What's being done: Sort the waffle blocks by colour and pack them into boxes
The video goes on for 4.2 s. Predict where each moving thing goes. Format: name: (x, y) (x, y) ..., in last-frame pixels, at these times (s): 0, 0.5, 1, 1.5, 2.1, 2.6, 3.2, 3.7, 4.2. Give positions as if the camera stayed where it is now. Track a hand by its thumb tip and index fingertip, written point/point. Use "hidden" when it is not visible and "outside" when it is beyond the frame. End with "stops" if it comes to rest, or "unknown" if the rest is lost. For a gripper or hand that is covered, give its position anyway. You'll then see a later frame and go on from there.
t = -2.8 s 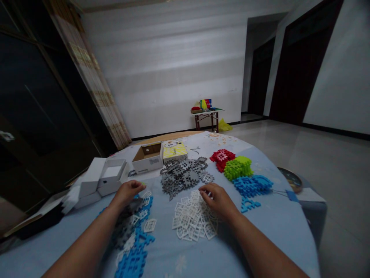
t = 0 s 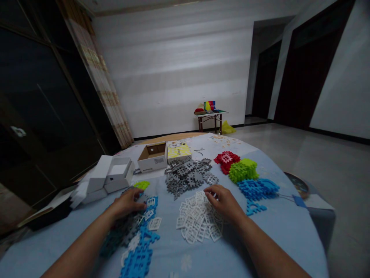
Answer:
blue square frame block: (152, 202) (152, 202) (152, 202) (152, 202) (152, 202) (152, 202) (154, 199) (183, 197) (193, 203)
left hand: (147, 204)/(145, 193) (164, 177)/(161, 183) (159, 183)/(156, 182) (152, 203)/(152, 200) (152, 192)/(147, 196) (157, 199)/(155, 195) (154, 201)/(152, 201) (179, 198)/(178, 200) (189, 204)/(187, 203)
right hand: (207, 194)/(203, 193) (207, 195)/(203, 194) (207, 194)/(203, 193) (207, 194)/(203, 194) (207, 193)/(203, 193) (208, 193)/(204, 193) (207, 194)/(203, 193) (196, 209)/(195, 186) (196, 209)/(194, 190)

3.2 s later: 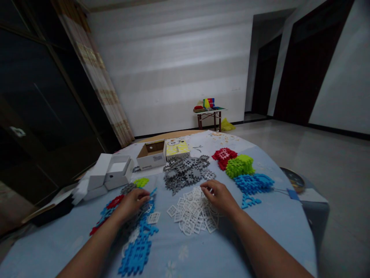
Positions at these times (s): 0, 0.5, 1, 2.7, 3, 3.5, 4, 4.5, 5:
blue square frame block: (153, 195) (180, 192) (190, 198) (243, 182) hidden hidden hidden hidden hidden
left hand: (152, 197)/(151, 197) (176, 194)/(176, 195) (186, 199)/(184, 198) (137, 194)/(138, 193) (140, 197)/(142, 195) (117, 200)/(120, 196) (104, 205)/(108, 202) (103, 206)/(105, 204) (101, 207)/(105, 204)
right hand: (204, 189)/(200, 189) (192, 204)/(192, 182) (192, 203)/(191, 186) (241, 178)/(244, 169) (210, 190)/(209, 182) (152, 222)/(157, 212) (164, 203)/(164, 202) (192, 184)/(194, 184) (164, 192)/(162, 191)

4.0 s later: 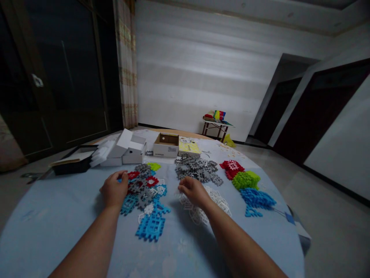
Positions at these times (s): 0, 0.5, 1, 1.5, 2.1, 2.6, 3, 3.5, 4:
right hand: (180, 188)/(179, 188) (209, 180)/(208, 181) (180, 179)/(177, 178) (161, 183)/(161, 182) (172, 179)/(171, 178) (180, 186)/(177, 183) (161, 198)/(160, 193) (175, 187)/(172, 186) (173, 190)/(170, 187)

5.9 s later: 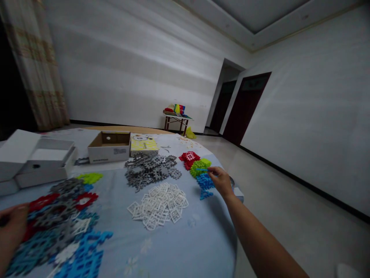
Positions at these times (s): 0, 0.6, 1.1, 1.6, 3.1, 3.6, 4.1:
stack of blue waffle blocks: (82, 263) (82, 263) (82, 263) outside (168, 184) (204, 177) hidden
right hand: (209, 172)/(207, 170) (225, 180)/(221, 177) (200, 178)/(196, 174) outside/(56, 273) (165, 191)/(164, 172) (202, 176)/(207, 170) (195, 178)/(198, 171)

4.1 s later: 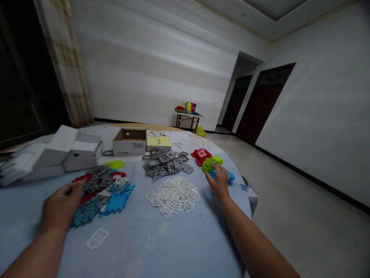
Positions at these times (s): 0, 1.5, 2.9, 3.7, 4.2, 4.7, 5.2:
bunch of blue waffle blocks: (117, 202) (118, 201) (165, 189) (225, 166) (227, 174) (222, 174) (216, 175)
left hand: (85, 183)/(85, 185) (123, 186)/(120, 183) (168, 197)/(165, 178) (165, 196)/(159, 177) (163, 194)/(158, 178) stops
right hand: (208, 173)/(211, 167) (178, 188)/(178, 182) (175, 190)/(167, 184) (223, 166)/(226, 163) (229, 168)/(231, 169) (223, 171)/(226, 169) (217, 171)/(218, 170)

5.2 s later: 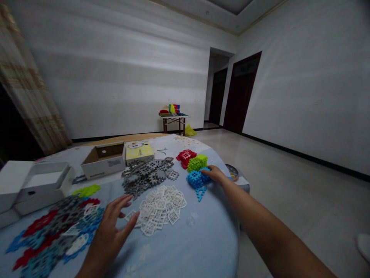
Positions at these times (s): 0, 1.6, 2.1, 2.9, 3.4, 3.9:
small blue waffle piece: hidden (104, 224) (187, 191) (189, 199) stops
blue open frame block: (77, 246) (77, 246) (77, 246) (77, 246) (95, 247) (104, 238)
left hand: (137, 214)/(132, 198) (56, 221)/(53, 222) unknown
right hand: (202, 171)/(204, 170) (110, 230)/(112, 221) (191, 198)/(189, 192) (124, 238)/(122, 227) (104, 255)/(99, 233) (114, 246)/(107, 217)

